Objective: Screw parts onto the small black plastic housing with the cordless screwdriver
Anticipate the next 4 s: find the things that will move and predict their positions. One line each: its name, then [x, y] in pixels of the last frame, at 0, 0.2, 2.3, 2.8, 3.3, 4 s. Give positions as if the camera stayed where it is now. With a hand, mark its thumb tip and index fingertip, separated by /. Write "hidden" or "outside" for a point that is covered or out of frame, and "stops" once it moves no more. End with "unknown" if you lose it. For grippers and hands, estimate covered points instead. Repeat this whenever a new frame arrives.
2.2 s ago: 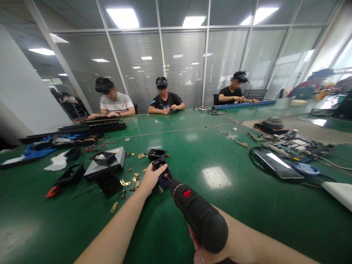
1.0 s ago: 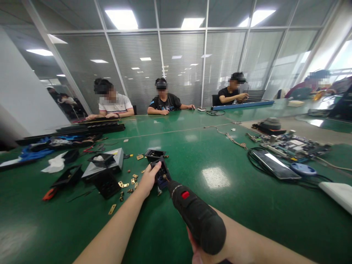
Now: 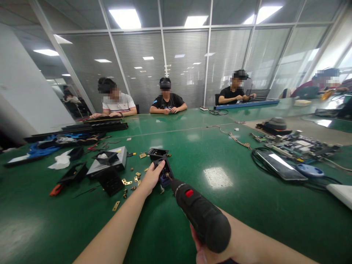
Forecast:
left hand: [165, 160]/[164, 162] [167, 162]/[164, 162] [170, 172]/[164, 164] [170, 172]/[164, 165] unknown

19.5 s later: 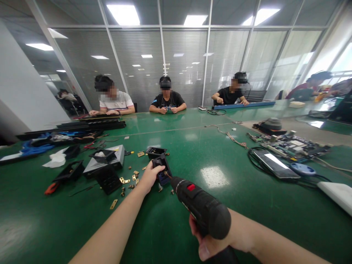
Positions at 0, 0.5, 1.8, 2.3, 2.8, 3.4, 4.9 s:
left hand: [166, 166]/[163, 162] [163, 159]/[163, 160] [164, 160]/[163, 161] [164, 160]/[163, 160] [165, 161]/[162, 161] [164, 165]/[162, 163] [164, 166]/[162, 163]

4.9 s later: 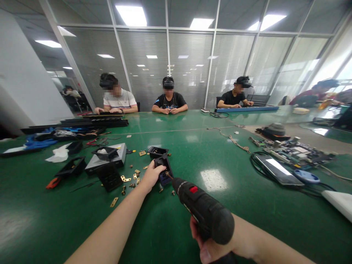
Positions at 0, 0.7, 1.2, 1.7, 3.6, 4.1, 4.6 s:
left hand: [166, 166]/[163, 163] [166, 166]/[163, 163] [166, 166]/[164, 163] [166, 166]/[163, 163] [167, 162]/[164, 161] [163, 157]/[165, 160] [163, 157]/[164, 160]

